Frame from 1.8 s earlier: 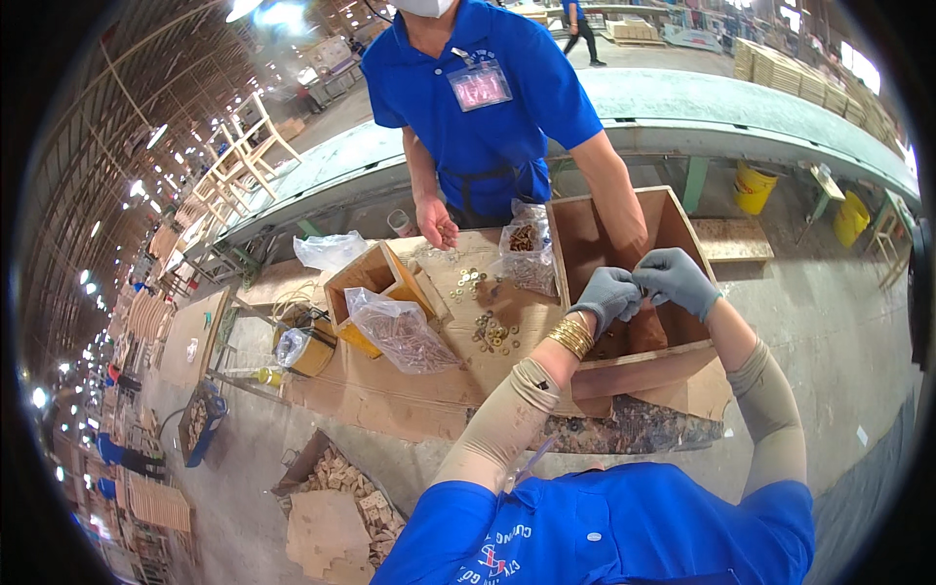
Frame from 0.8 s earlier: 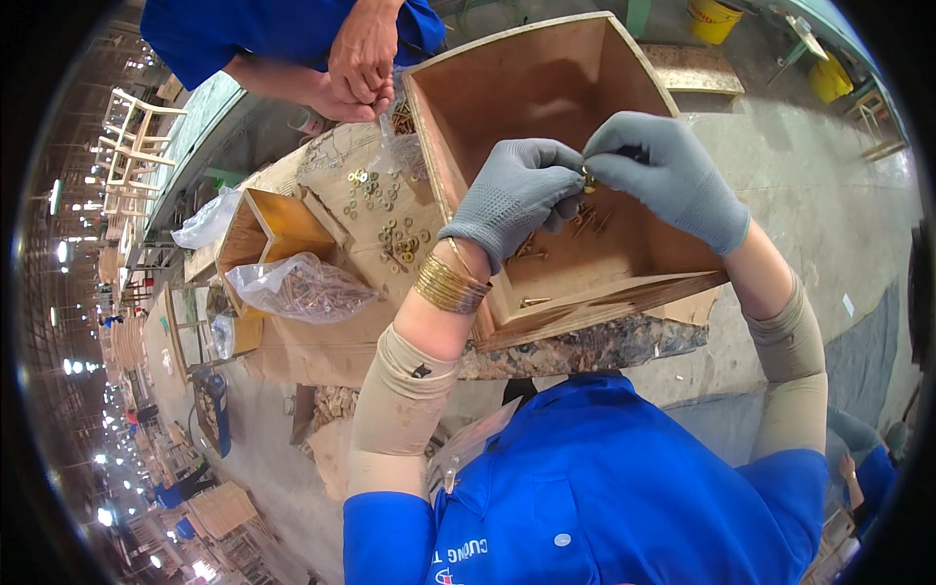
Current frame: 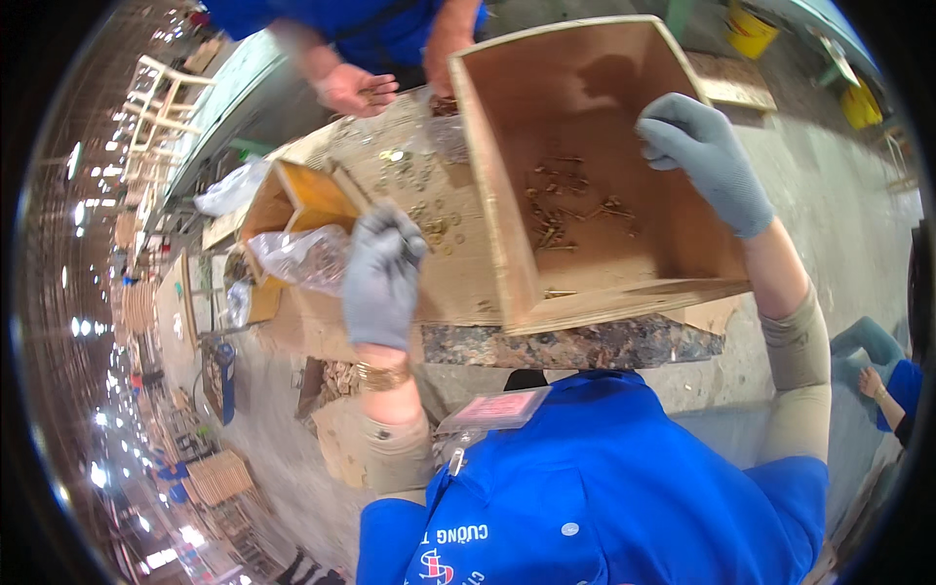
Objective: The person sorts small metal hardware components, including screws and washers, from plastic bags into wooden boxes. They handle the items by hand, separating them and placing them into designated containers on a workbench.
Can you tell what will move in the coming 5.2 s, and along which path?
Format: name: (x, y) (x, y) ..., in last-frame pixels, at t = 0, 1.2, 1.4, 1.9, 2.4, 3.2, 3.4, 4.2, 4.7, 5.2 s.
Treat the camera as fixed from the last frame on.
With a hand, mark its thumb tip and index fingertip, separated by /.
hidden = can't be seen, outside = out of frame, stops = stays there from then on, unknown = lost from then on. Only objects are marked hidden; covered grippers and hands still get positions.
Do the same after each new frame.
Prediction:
brass screw with washer: hidden hidden hidden (385, 184) (529, 165) hidden hidden hidden hidden hidden
handful of brass washers: hidden hidden hidden (378, 198) (414, 222) hidden hidden hidden (384, 246) (435, 251)
handful of brass screws: hidden hidden hidden hidden hidden hidden hidden hidden (425, 172) (440, 255)
left hand: (402, 231)/(403, 208) (391, 294)/(397, 291) (385, 268)/(391, 259) (376, 193)/(387, 185) (414, 224)/(433, 203) (430, 275)/(441, 276) (422, 276)/(428, 278) (409, 289)/(415, 286) (377, 246)/(381, 242) (434, 246)/(436, 243)
right hand: (648, 122)/(645, 130) (427, 219)/(435, 212) (407, 211)/(412, 208) (386, 204)/(388, 185) (546, 194)/(533, 166) (480, 85)/(487, 83) (496, 83)/(503, 81) (501, 64)/(509, 56) (426, 149)/(416, 153) (432, 266)/(440, 263)

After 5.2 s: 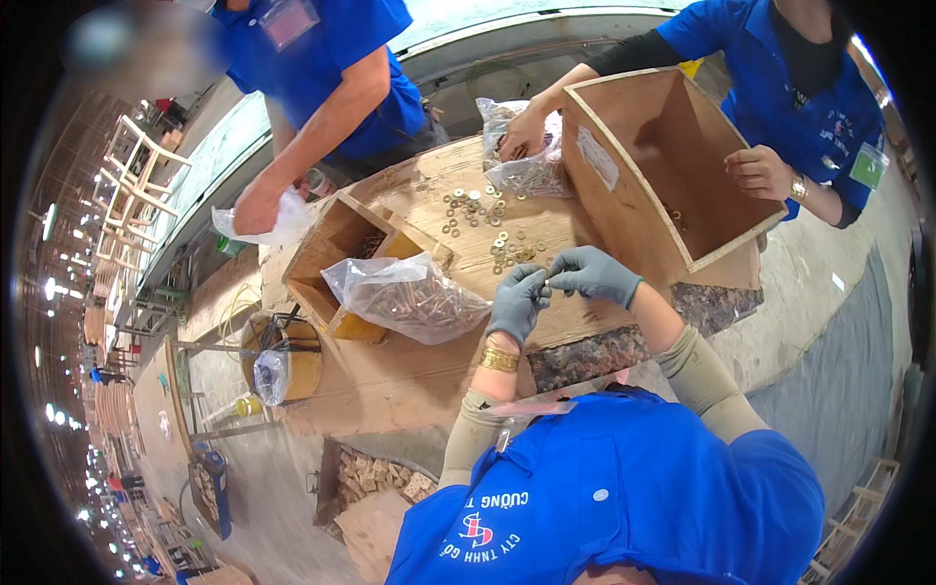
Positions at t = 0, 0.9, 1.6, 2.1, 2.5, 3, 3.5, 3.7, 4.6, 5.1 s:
handful of brass washers: (541, 275) (554, 284) (603, 210) (698, 178) (700, 171) (705, 180) (711, 181) (715, 164) (727, 196) (710, 189)
handful of brass screws: (557, 272) (568, 287) (657, 217) (715, 175) (711, 163) (733, 175) (738, 187) (730, 178) (732, 188) (747, 186)
left hand: (540, 270)/(540, 268) (547, 280)/(545, 276) (615, 210)/(616, 204) (702, 180)/(700, 180) (703, 172)/(702, 172) (707, 178)/(704, 178) (700, 168)/(708, 166) (704, 153)/(711, 153) (734, 205)/(735, 216) (721, 190)/(715, 186)
right hand: (554, 282)/(554, 282) (572, 284)/(566, 291) (667, 229)/(664, 217) (713, 183)/(710, 177) (714, 161)/(711, 169) (728, 157)/(721, 158) (742, 183)/(726, 162) (740, 178)/(723, 155) (730, 174)/(721, 164) (755, 174)/(759, 172)

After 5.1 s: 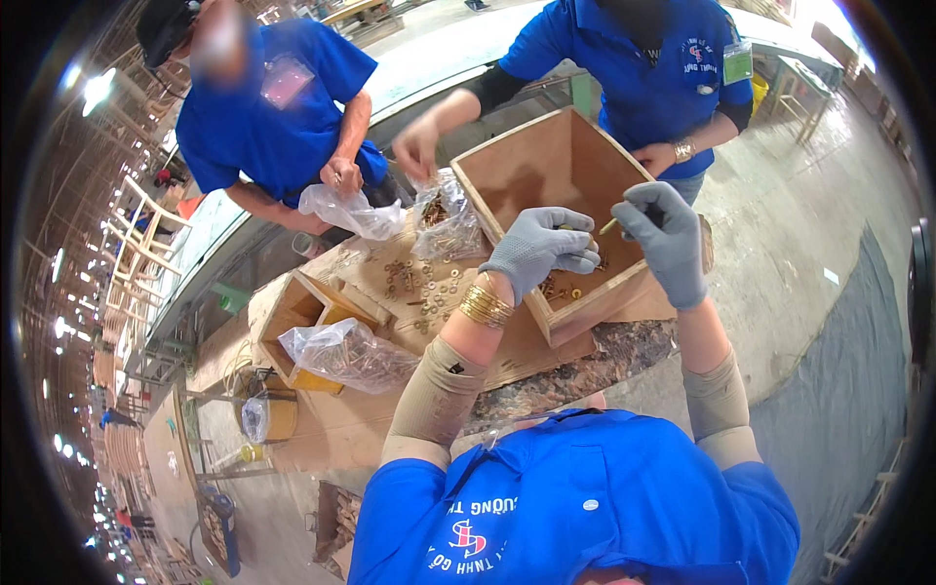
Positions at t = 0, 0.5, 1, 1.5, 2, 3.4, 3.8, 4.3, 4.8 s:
handful of brass screws: (614, 222) (611, 236) (608, 242) (608, 234) hidden (432, 312) (496, 325) (538, 274) (610, 230)
left hand: (587, 234)/(591, 228) (604, 240)/(609, 241) (602, 236)/(599, 241) (600, 229)/(604, 235) (584, 212)/(594, 213) (427, 320)/(432, 312) (484, 330)/(493, 324) (518, 289)/(527, 279) (595, 229)/(605, 226)
right hand: (622, 208)/(629, 203) (612, 239)/(617, 233) (610, 244)/(611, 237) (612, 245)/(608, 229) (628, 219)/(622, 210) (436, 312)/(439, 309) (501, 317)/(503, 318) (542, 271)/(538, 273) (613, 221)/(615, 232)

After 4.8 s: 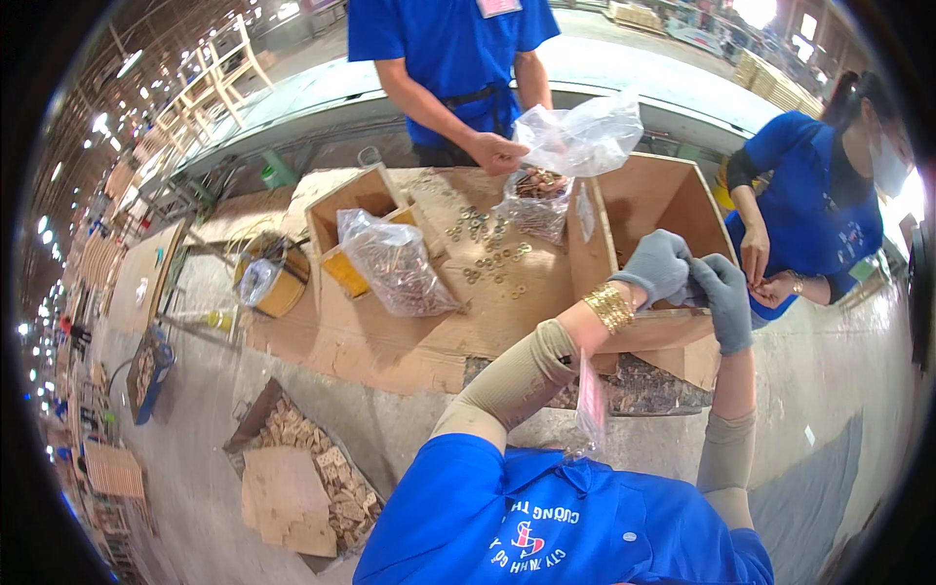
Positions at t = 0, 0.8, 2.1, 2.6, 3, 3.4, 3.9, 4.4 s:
pair of grey work gloves: hidden hidden hidden (572, 456) (591, 478) (724, 471) (600, 428) (521, 383)
left hand: (680, 262)/(687, 265) (518, 296)/(517, 288) (498, 307)/(503, 328) (581, 410)/(592, 407) (615, 462)/(638, 454) (400, 509)/(406, 504) (466, 576)/(475, 581) (459, 574)/(469, 579)
right hand: (698, 262)/(694, 273) (567, 340)/(556, 337) (520, 444)/(519, 408) (588, 459)/(605, 417) (654, 428)/(632, 445) (749, 437)/(737, 451) (629, 412)/(638, 420) (551, 353)/(563, 358)

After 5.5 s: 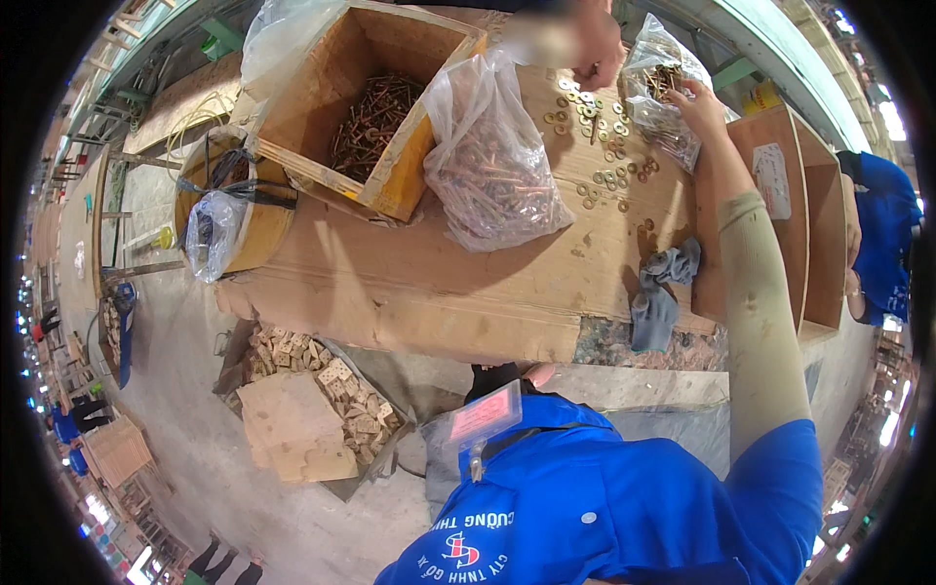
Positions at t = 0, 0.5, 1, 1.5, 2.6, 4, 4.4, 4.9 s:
handful of brass washers: hidden hidden (612, 168) (606, 167) (613, 210) (711, 237) (805, 253) (822, 277)
brass screw: hidden hidden hidden hidden hidden (754, 313) (830, 264) (833, 283)
left hand: (448, 469)/(455, 472) (522, 327)/(525, 310) (603, 187)/(599, 171) (601, 196)/(598, 186) (617, 188)/(626, 199) (714, 235)/(717, 227) (811, 252)/(813, 249) (827, 275)/(827, 276)
right hand: (674, 92)/(680, 86) (668, 99)/(671, 93) (612, 182)/(630, 171) (607, 184)/(613, 180) (659, 91)/(661, 90) (762, 323)/(761, 319) (845, 290)/(845, 285) (845, 288)/(843, 282)

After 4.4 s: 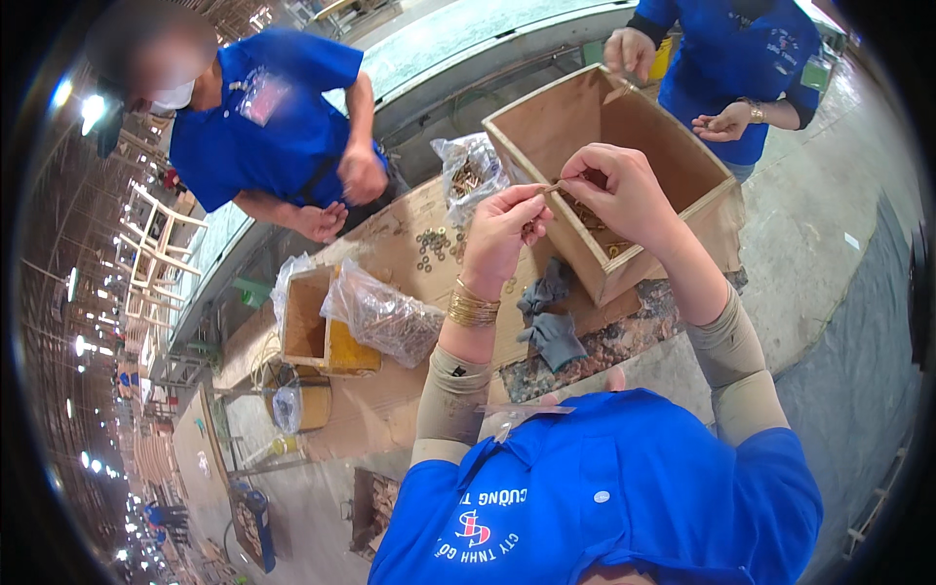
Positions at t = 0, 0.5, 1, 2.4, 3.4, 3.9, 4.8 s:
handful of brass washers: (535, 208) (615, 183) (599, 170) (436, 333) (453, 354) (445, 357) (443, 260)
brass screw: (553, 187) (620, 175) (602, 160) hidden hidden hidden hidden
handful of brass screws: hidden hidden hidden hidden hidden (487, 181) (464, 238)
left hand: (537, 201)/(546, 194) (615, 176)/(621, 174) (603, 169)/(610, 169) (445, 327)/(449, 319) (451, 351)/(454, 343) (444, 351)/(447, 342) (433, 253)/(447, 253)
right hand: (574, 185)/(577, 179) (621, 165)/(624, 162) (610, 156)/(603, 148) (457, 200)/(456, 193) (473, 198)/(473, 195) (476, 172)/(476, 168) (456, 225)/(451, 223)

